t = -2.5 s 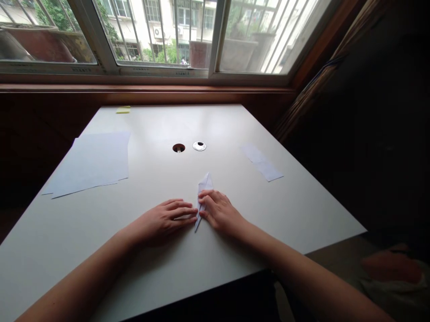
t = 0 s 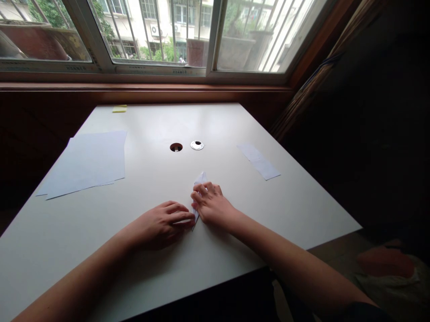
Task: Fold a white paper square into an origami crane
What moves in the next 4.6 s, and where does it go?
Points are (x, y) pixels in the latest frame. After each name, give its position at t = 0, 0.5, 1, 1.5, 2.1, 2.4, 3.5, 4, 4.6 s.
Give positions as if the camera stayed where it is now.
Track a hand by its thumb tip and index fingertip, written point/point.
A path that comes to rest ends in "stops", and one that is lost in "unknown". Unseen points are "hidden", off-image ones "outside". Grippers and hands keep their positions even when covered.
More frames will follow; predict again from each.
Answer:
folded white origami paper: (198, 200) (198, 200) (198, 200) (197, 201) (197, 200) (197, 200) (196, 196) (190, 190) (189, 194)
left hand: (184, 230)/(198, 227) (181, 231)/(198, 228) (182, 233)/(198, 229) (185, 234)/(197, 230) (184, 238)/(199, 230) (184, 236)/(197, 229) (187, 235)/(200, 226) (184, 224)/(196, 216) (178, 208)/(189, 197)
right hand: (194, 203)/(193, 200) (194, 204)/(193, 200) (194, 203)/(193, 199) (194, 203)/(193, 199) (194, 195)/(196, 192) (195, 192)/(193, 185) (188, 183)/(194, 182) (194, 190)/(195, 187) (194, 195)/(191, 195)

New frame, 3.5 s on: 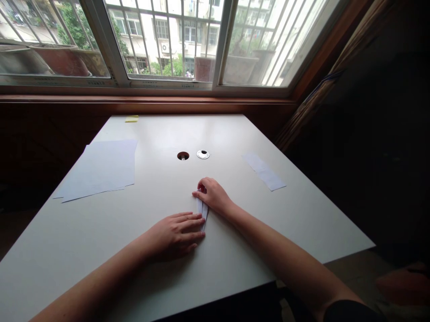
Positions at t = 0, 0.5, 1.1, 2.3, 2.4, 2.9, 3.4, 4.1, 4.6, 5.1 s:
folded white origami paper: (202, 205) (197, 198) (196, 203) (195, 202) (195, 202) (194, 201) (194, 201) (190, 204) stops
left hand: (193, 245)/(206, 236) (191, 233)/(203, 225) (184, 217)/(196, 206) (188, 217)/(196, 205) (188, 217)/(196, 203) (186, 215)/(196, 203) (185, 215)/(195, 204) (181, 211)/(190, 197) (184, 205)/(189, 189) (183, 193)/(187, 181)
right hand: (195, 192)/(200, 191) (201, 199)/(201, 196) (201, 204)/(198, 204) (198, 217)/(197, 207) (198, 218)/(196, 207) (199, 219)/(194, 206) (199, 219)/(194, 206) (199, 231)/(190, 208) (196, 231)/(189, 212) (196, 229)/(189, 213)

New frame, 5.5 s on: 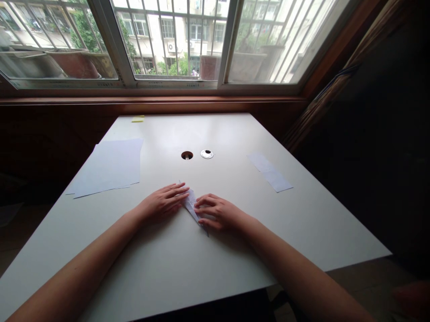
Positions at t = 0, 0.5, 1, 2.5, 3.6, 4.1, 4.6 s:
left hand: (180, 204)/(192, 195) (181, 201)/(189, 186) (174, 196)/(185, 187) (189, 206)/(187, 207) (186, 202)/(186, 204) (187, 203)/(186, 204) (189, 204)/(187, 206)
right hand: (201, 223)/(194, 214) (201, 222)/(196, 216) (202, 220)/(195, 213) (203, 212)/(198, 211) stops

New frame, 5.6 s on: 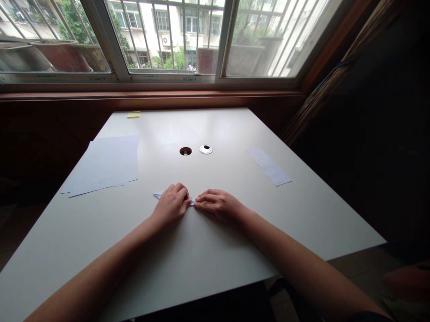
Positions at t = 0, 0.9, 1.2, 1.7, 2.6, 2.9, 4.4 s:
left hand: (189, 199)/(187, 201) (190, 201)/(188, 202) (189, 201)/(187, 201) (193, 202)/(192, 199) (193, 202)/(192, 201) (193, 201)/(192, 200) (188, 212)/(201, 206)
right hand: (203, 208)/(193, 207) (209, 211)/(198, 208) (209, 211)/(197, 206) (208, 211)/(198, 208) (227, 214)/(214, 207) (211, 216)/(200, 206) (217, 221)/(205, 215)

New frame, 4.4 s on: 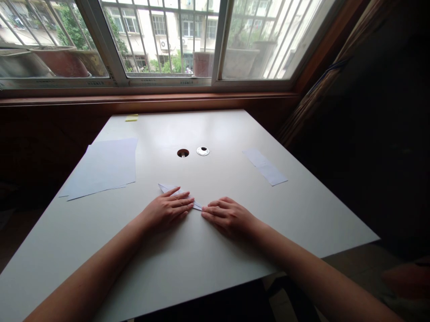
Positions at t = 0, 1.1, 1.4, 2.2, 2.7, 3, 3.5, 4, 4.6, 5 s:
folded white origami paper: (183, 199) (186, 197) (187, 197) (185, 195) (181, 194) (177, 190) (179, 185) (181, 185) (182, 191) (182, 190)
left hand: (185, 213)/(198, 206) (187, 213)/(194, 196) (187, 207)/(194, 192) (171, 189)/(166, 171) (171, 190)/(166, 171) (165, 185)/(162, 168) (167, 191)/(163, 172) (160, 189)/(156, 173) (172, 201)/(174, 185) (172, 200)/(171, 188)
right hand: (213, 221)/(202, 216) (214, 224)/(202, 218) (214, 223)/(202, 218) (210, 214)/(201, 203) (189, 206)/(185, 190) (186, 206)/(186, 184) (194, 193)/(192, 193) (200, 187)/(196, 185) stops

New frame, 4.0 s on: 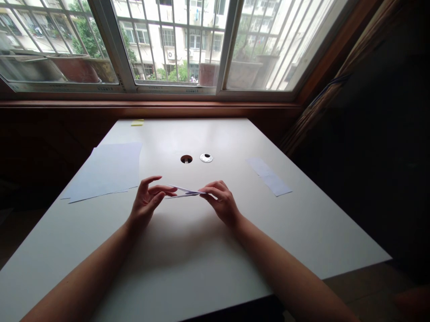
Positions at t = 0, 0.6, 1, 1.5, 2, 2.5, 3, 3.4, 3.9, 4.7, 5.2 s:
folded white origami paper: (185, 191) (185, 198) (186, 197) (183, 192) (180, 193) (180, 192) (185, 190) (184, 197) (183, 205) (182, 211) (181, 210)
left hand: (164, 195)/(160, 179) (175, 208)/(177, 191) (175, 207)/(174, 195) (176, 207)/(182, 196) (175, 199)/(178, 197) (168, 188)/(166, 191) (181, 204)/(186, 190) (179, 203)/(186, 192) (178, 209)/(188, 192) (181, 211)/(190, 190) (180, 208)/(188, 187)
right hand: (203, 195)/(199, 192) (203, 197)/(197, 193) (202, 197)/(197, 193) (200, 200)/(196, 194) (191, 210)/(189, 204) (193, 208)/(191, 190) (195, 202)/(194, 185) (195, 206)/(190, 194) (192, 215)/(187, 203) (191, 215)/(188, 206) (189, 220)/(185, 209)

